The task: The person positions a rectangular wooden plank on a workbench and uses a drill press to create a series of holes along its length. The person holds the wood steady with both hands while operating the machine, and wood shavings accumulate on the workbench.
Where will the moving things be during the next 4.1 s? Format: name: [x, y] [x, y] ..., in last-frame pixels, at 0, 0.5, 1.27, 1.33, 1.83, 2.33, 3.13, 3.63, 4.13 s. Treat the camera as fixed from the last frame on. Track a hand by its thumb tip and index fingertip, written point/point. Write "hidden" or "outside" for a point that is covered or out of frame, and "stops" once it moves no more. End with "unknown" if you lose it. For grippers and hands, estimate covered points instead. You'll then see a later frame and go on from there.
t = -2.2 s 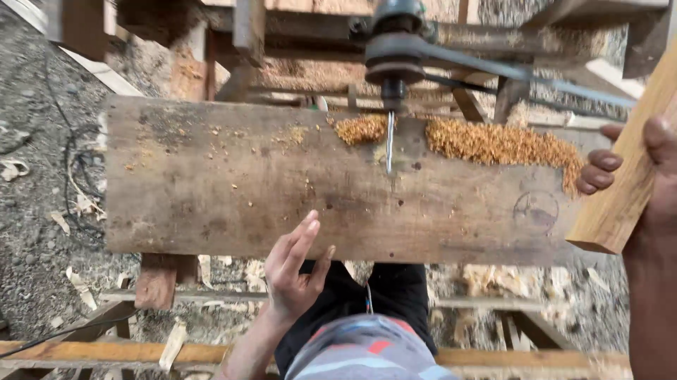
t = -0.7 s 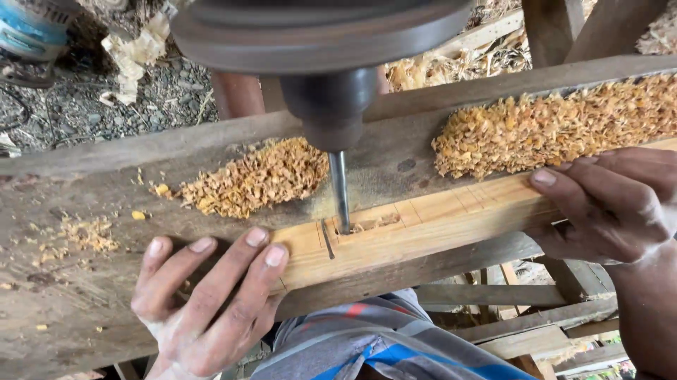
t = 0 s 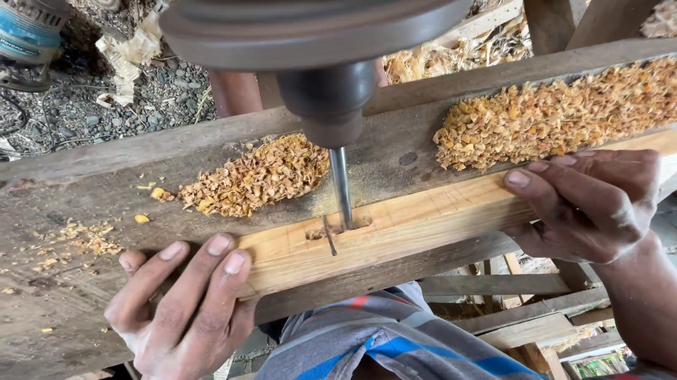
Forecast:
light rectangular wooden plank: [450, 211] [432, 226] [353, 273] [346, 271] [354, 273] [452, 272] [356, 257] stops
left hand: [223, 274]/[244, 261] [209, 287]/[216, 268] [290, 328]/[257, 287] [280, 321]/[235, 289] [255, 324]/[211, 302] [308, 360]/[290, 325] [219, 319]/[207, 274] [210, 273]/[203, 263] [204, 280]/[202, 266]
right hand: [508, 234]/[515, 175] [504, 205]/[497, 176] [462, 269]/[479, 223] [456, 267]/[476, 220] [467, 276]/[491, 225] [504, 255]/[510, 256] [485, 231]/[494, 197] [484, 239]/[505, 189] [478, 241]/[507, 190]

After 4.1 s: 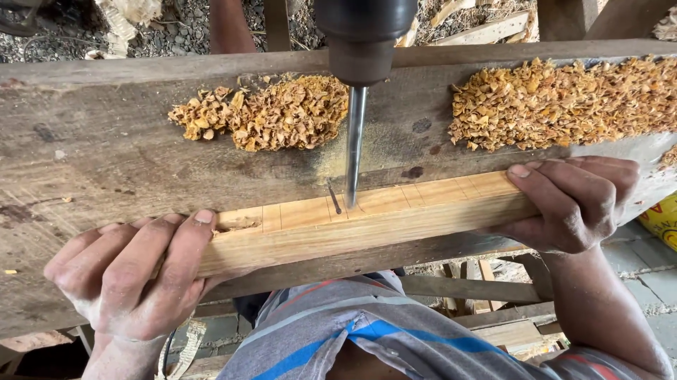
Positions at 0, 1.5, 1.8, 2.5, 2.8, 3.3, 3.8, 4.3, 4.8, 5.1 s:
light rectangular wooden plank: [370, 218] [373, 214] [374, 208] [378, 213] [379, 221] [349, 231] [344, 230] [345, 226] [350, 226] [351, 222]
left hand: [208, 228]/[206, 213] [220, 260]/[196, 212] [222, 257]/[195, 207] [232, 250]/[208, 209] [236, 275]/[215, 217] [225, 268]/[182, 228] [220, 275]/[171, 224] [224, 272]/[171, 223] stops
right hand: [485, 221]/[519, 173] [500, 218]/[544, 174] [499, 213]/[551, 170] [508, 227]/[544, 175] [514, 225]/[531, 190] [462, 241]/[500, 196] [471, 239]/[501, 191] [474, 239]/[505, 189] [482, 237]/[513, 189] [493, 237]/[517, 183]

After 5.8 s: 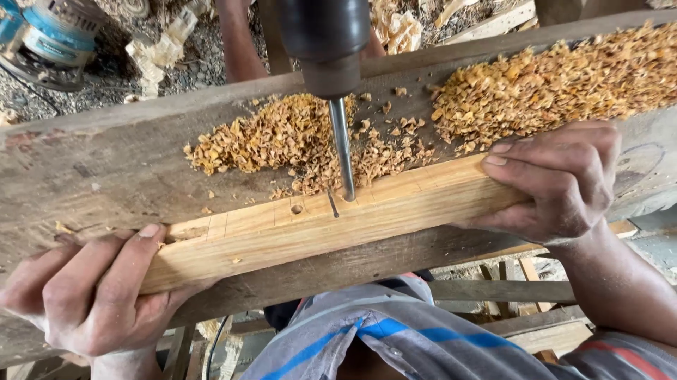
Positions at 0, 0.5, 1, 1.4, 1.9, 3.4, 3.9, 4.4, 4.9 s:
light rectangular wooden plank: [326, 220] [341, 230] [355, 219] [354, 217] [351, 214] [354, 208] [354, 219] [347, 223] [345, 221]
left hand: [211, 271]/[152, 231] [225, 283]/[190, 239] [240, 269]/[202, 230] [217, 258]/[198, 228] [220, 266]/[197, 226] [208, 252]/[183, 216] [235, 277]/[195, 235] [217, 283]/[193, 233] [230, 276]/[189, 231]
right hand: [463, 220]/[501, 159] [475, 235]/[494, 181] [503, 206]/[514, 170] [495, 218]/[515, 166] [491, 207]/[515, 168] [481, 222]/[528, 155] [490, 228]/[517, 161] [486, 223]/[505, 172] [479, 225]/[509, 168]

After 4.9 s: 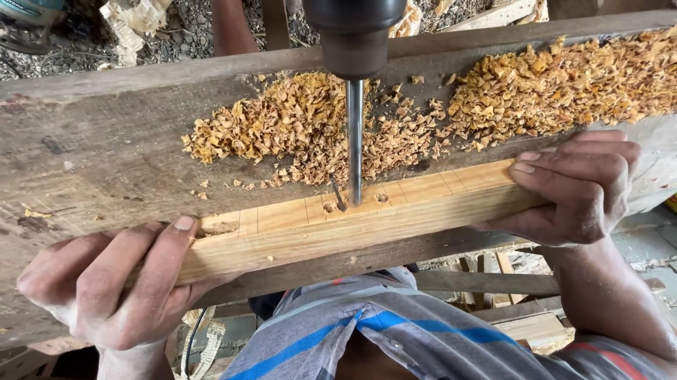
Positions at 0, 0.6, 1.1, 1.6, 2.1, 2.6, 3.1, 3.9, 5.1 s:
left hand: [232, 272]/[187, 222] [225, 270]/[183, 218] [226, 265]/[180, 212] [219, 264]/[171, 206] [223, 283]/[189, 230] [220, 274]/[181, 223] [231, 273]/[175, 222] [222, 268]/[172, 218] [206, 282]/[209, 234]
right hand: [491, 225]/[525, 169] [492, 229]/[528, 165] [490, 227]/[535, 161] [486, 227]/[539, 159] [491, 222]/[517, 178] [484, 232]/[514, 176] [482, 232]/[517, 171] [492, 233]/[527, 167] [485, 233]/[519, 182]

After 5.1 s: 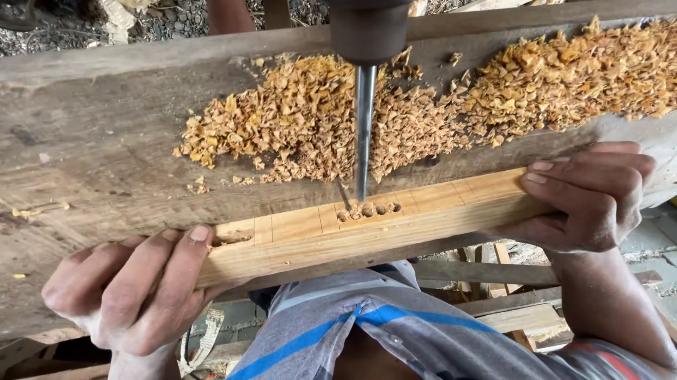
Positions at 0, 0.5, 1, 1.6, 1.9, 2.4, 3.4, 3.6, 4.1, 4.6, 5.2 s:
light rectangular wooden plank: [370, 226] [386, 212] [389, 210] [394, 204] [388, 216] [383, 213] [386, 206] [384, 209] [387, 208] [391, 206] [384, 210]
left hand: [201, 287]/[204, 234] [237, 264]/[207, 215] [237, 261]/[203, 208] [225, 256]/[199, 202] [222, 284]/[207, 223] [208, 258]/[206, 218] [224, 260]/[189, 206] [244, 258]/[180, 213] [242, 263]/[203, 212] [249, 267]/[191, 211] [238, 267]/[202, 212]
right hand: [497, 234]/[535, 182] [529, 225]/[555, 168] [532, 227]/[565, 162] [530, 223]/[577, 153] [527, 228]/[560, 169] [553, 223]/[554, 166] [523, 225]/[573, 154] [526, 231]/[573, 154] [534, 230]/[565, 162] [516, 226]/[574, 156] [541, 224]/[560, 165]

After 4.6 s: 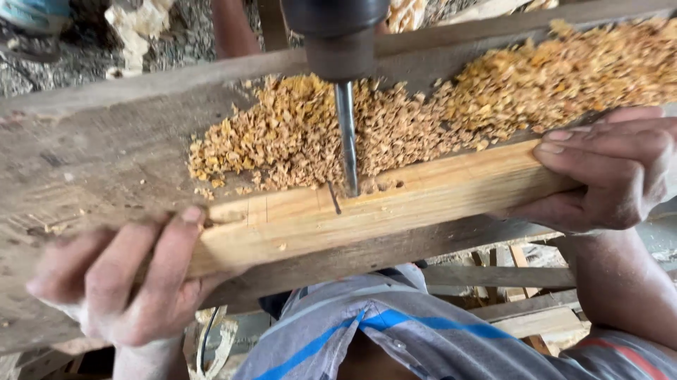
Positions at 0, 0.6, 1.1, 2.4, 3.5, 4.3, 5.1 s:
light rectangular wooden plank: [373, 204] [367, 208] [362, 219] [366, 214] [355, 224] [361, 211] [370, 212]
left hand: [243, 266]/[188, 216] [232, 266]/[198, 216] [239, 276]/[200, 231] [249, 269]/[195, 225] [231, 269]/[198, 243] [245, 262]/[169, 227] [252, 267]/[192, 221]
right hand: [499, 218]/[549, 148] [520, 215]/[537, 158] [537, 201]/[528, 169] [514, 227]/[541, 160] [514, 227]/[522, 169] [500, 229]/[536, 160] [497, 230]/[546, 162]

